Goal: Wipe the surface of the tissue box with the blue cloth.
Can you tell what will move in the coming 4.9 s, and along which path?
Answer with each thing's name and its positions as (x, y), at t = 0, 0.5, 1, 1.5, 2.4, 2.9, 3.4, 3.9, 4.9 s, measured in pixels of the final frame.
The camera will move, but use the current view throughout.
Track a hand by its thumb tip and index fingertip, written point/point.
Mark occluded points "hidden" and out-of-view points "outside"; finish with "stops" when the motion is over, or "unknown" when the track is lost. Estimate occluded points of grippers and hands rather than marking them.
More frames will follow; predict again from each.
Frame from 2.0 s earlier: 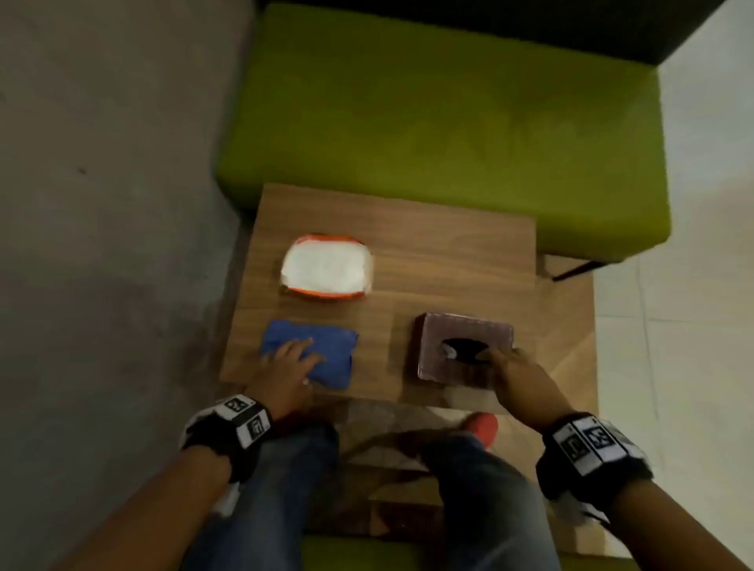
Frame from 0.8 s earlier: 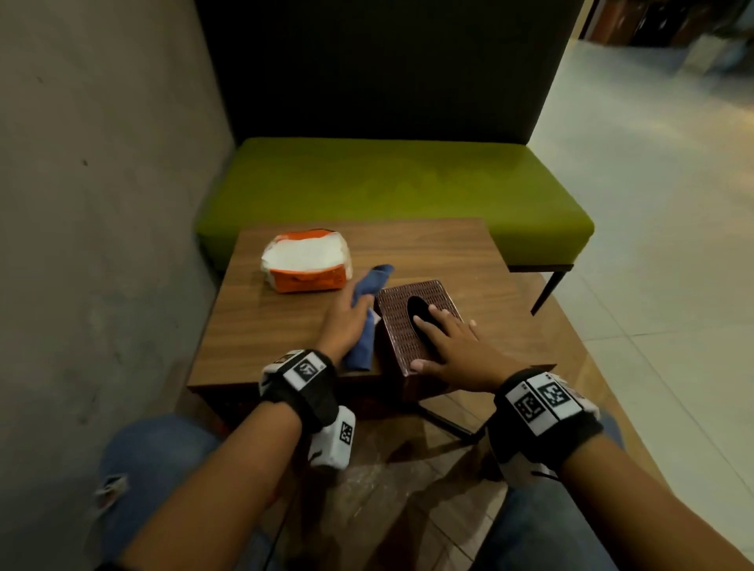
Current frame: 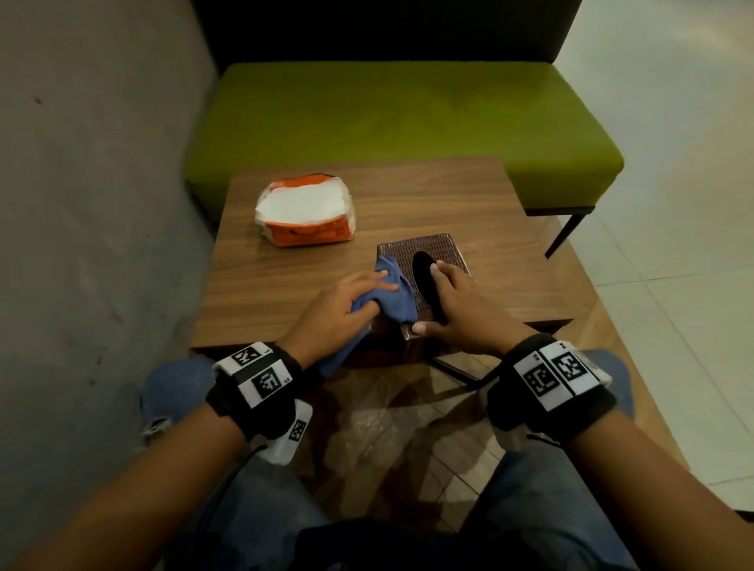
blue cloth: (379, 304) (372, 281) (380, 267) (381, 257) (380, 258) (365, 277) (355, 278) (346, 290) (335, 249)
brown woven tissue box: (425, 286) (425, 281) (424, 277) (422, 277) (417, 267) (410, 259) (406, 269) (408, 271) (387, 270)
left hand: (378, 299)/(397, 281) (368, 282)/(383, 256) (388, 265)/(386, 233) (388, 254)/(386, 225) (387, 254)/(386, 229) (375, 274)/(372, 245) (361, 275)/(366, 251) (352, 290)/(354, 262) (340, 253)/(346, 235)
right hand: (412, 325)/(433, 261) (407, 318)/(431, 264) (411, 308)/(413, 263) (404, 301)/(409, 261) (396, 283)/(407, 249) (387, 281)/(397, 251) (381, 280)/(391, 232) (381, 279)/(395, 229) (387, 273)/(401, 229)

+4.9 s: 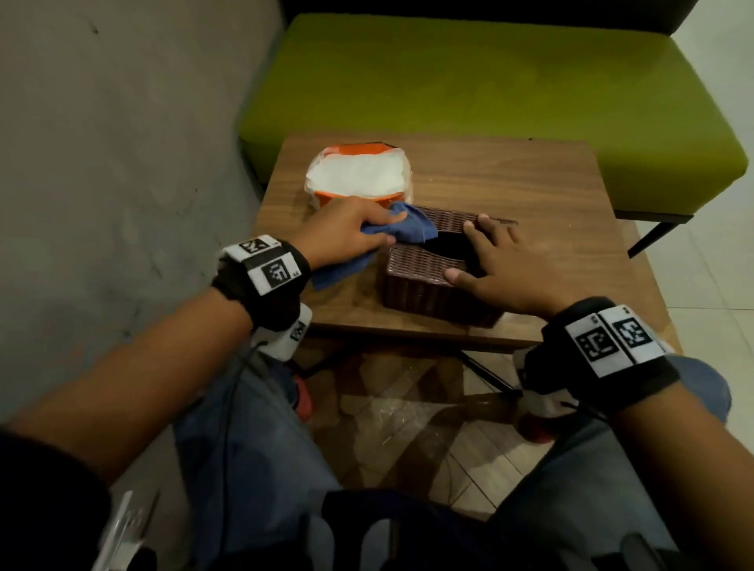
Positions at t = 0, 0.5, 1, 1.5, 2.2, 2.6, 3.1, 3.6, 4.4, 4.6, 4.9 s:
blue cloth: (389, 232) (398, 223) (397, 237) (386, 273) (389, 225) (397, 252) (398, 244) (376, 253) (381, 255) (395, 211) (382, 276)
left hand: (394, 237)/(403, 216) (403, 226)/(409, 204) (399, 245)/(402, 220) (391, 277)/(392, 251) (392, 228)/(393, 204) (399, 264)/(398, 235) (404, 240)/(398, 220) (378, 284)/(392, 226) (389, 274)/(392, 231) (410, 224)/(397, 199) (392, 286)/(401, 260)
right hand: (446, 268)/(468, 217) (439, 264)/(461, 217) (441, 264)/(456, 215) (438, 269)/(452, 219) (432, 269)/(448, 222) (436, 255)/(438, 216) (430, 254)/(448, 216) (415, 256)/(446, 202) (416, 254)/(446, 201) (417, 251)/(445, 202) (426, 243)/(446, 203)

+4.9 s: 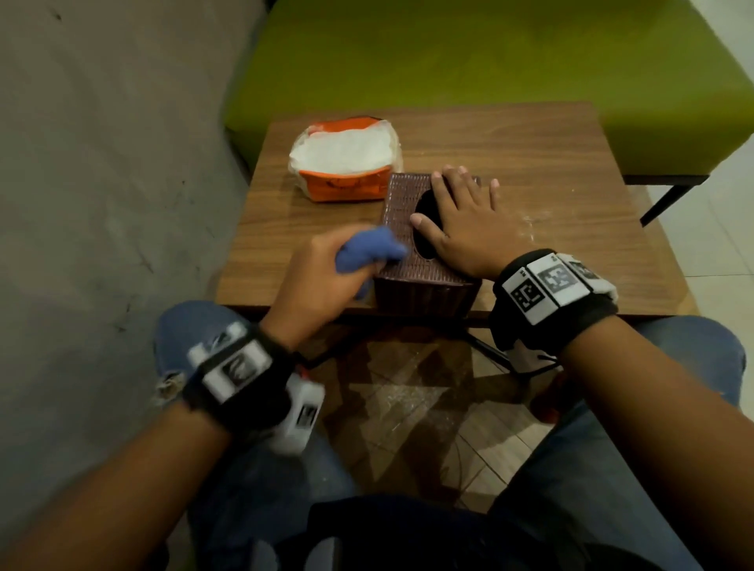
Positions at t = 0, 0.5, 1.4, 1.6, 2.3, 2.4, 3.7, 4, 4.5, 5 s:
blue cloth: (369, 250) (373, 244) (395, 275) (456, 315) (410, 233) (405, 228) (368, 187) (409, 208) (377, 171) (445, 237)
brown woven tissue box: (429, 241) (429, 240) (435, 246) (421, 242) (439, 244) (438, 239) (429, 222) (431, 221) (426, 217) (417, 218)
left hand: (380, 259)/(388, 232) (383, 256)/(382, 223) (384, 293)/(397, 244) (442, 329)/(476, 293) (410, 240)/(424, 210) (405, 235)/(416, 209) (382, 193)/(387, 175) (402, 227)/(417, 192) (375, 180)/(375, 165) (435, 248)/(455, 215)
right hand: (416, 213)/(436, 171) (415, 211)/(443, 169) (429, 207)/(428, 170) (428, 207)/(426, 171) (423, 205)/(432, 154) (442, 189)/(489, 133) (414, 281)/(492, 218) (420, 281)/(487, 214) (420, 272)/(482, 202) (430, 285)/(478, 220)

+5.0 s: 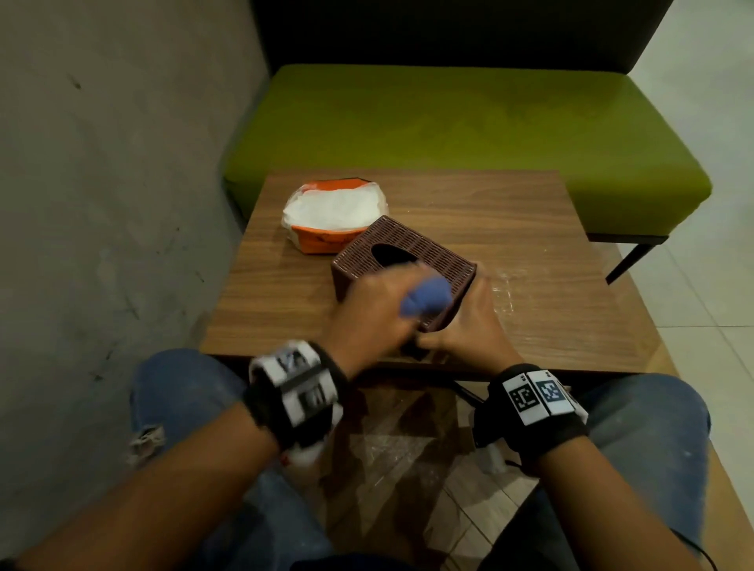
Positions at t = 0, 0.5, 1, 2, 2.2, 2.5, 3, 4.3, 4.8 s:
blue cloth: (425, 297) (433, 230) (462, 262) (466, 271) (381, 218) (335, 248) (370, 249) (383, 299) (399, 297)
brown woven tissue box: (401, 276) (412, 287) (396, 281) (381, 271) (397, 283) (393, 281) (398, 285) (397, 309) (407, 299)
left hand: (416, 307)/(435, 277) (424, 239)/(428, 229) (445, 268)/(449, 263) (450, 273)/(457, 265) (383, 229)/(384, 218) (344, 250)/(338, 242) (388, 248)/(372, 228) (403, 304)/(391, 286) (420, 296)/(405, 286)
right hand: (412, 341)/(457, 278) (406, 339)/(452, 268) (403, 335)/(449, 268) (394, 330)/(435, 271) (397, 333)/(442, 266) (397, 334)/(444, 266) (401, 338)/(444, 263) (440, 321)/(451, 255) (380, 353)/(440, 263)

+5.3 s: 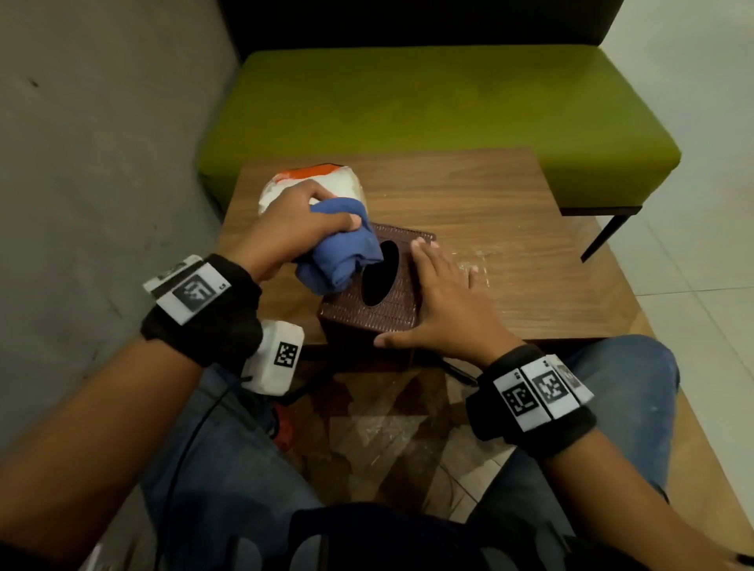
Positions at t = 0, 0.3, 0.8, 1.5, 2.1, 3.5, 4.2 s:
blue cloth: (338, 246) (373, 303) (376, 298) (359, 272) (321, 284) (333, 257) (318, 334)
brown woven tissue box: (378, 286) (383, 280) (376, 282) (380, 272) (362, 291) (374, 289) (387, 254)
left hand: (355, 213)/(340, 208) (405, 289)/(382, 286) (396, 282)/(370, 282) (383, 270)/(382, 244) (341, 294)/(351, 285) (342, 243)/(347, 235) (340, 258)/(352, 276)
right hand: (374, 340)/(414, 238) (369, 331)/(417, 247) (360, 332)/(406, 247) (344, 327)/(429, 243) (385, 345)/(395, 246) (399, 337)/(408, 240) (377, 308)/(448, 235)

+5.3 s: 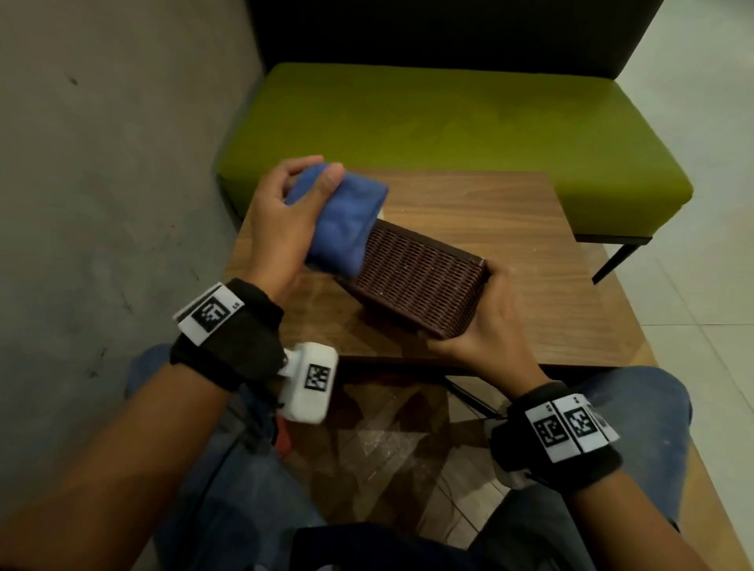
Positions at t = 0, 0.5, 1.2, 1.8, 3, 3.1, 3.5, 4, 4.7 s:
blue cloth: (338, 218) (421, 246) (407, 245) (402, 281) (390, 226) (385, 224) (458, 269) (389, 275) (382, 243)
left hand: (344, 172)/(323, 159) (420, 243)/(414, 229) (409, 239)/(414, 224) (387, 293)/(406, 265) (405, 236)/(406, 210) (400, 229)/(400, 208) (462, 285)/(470, 262) (399, 295)/(403, 264) (401, 256)/(404, 231)
right hand: (418, 338)/(471, 259) (399, 331)/(454, 269) (405, 338)/(459, 273) (403, 338)/(454, 275) (409, 338)/(460, 272) (405, 337)/(457, 270) (405, 329)/(457, 265) (402, 336)/(448, 274) (413, 335)/(455, 267)

